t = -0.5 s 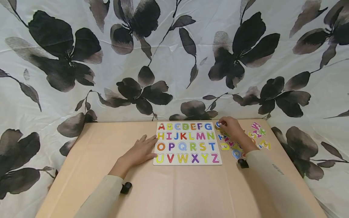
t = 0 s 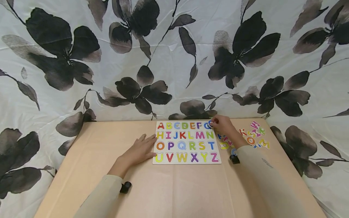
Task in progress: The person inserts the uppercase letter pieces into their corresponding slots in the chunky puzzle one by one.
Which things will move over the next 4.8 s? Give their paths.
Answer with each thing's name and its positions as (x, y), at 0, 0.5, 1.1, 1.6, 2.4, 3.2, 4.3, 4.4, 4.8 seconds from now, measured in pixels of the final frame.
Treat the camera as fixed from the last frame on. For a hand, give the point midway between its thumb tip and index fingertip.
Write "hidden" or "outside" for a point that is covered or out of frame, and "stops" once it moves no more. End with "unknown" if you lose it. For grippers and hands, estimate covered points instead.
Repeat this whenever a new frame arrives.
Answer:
yellow-green letter H piece: hidden hidden hidden hidden hidden (239, 135) (211, 129) (207, 130) (190, 129)
right hand: (211, 123) (206, 124) (206, 126) (208, 126) (235, 128) (240, 136) (211, 130) (207, 129) (189, 129)

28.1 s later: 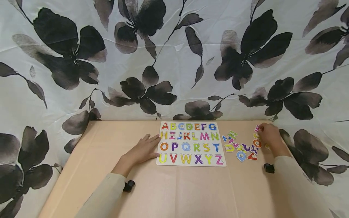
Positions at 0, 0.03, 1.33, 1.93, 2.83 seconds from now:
pink letter M piece: (258, 128) (258, 128) (225, 134) (205, 139) (203, 138)
right hand: (261, 130) (260, 130) (227, 134) (207, 138) (202, 138)

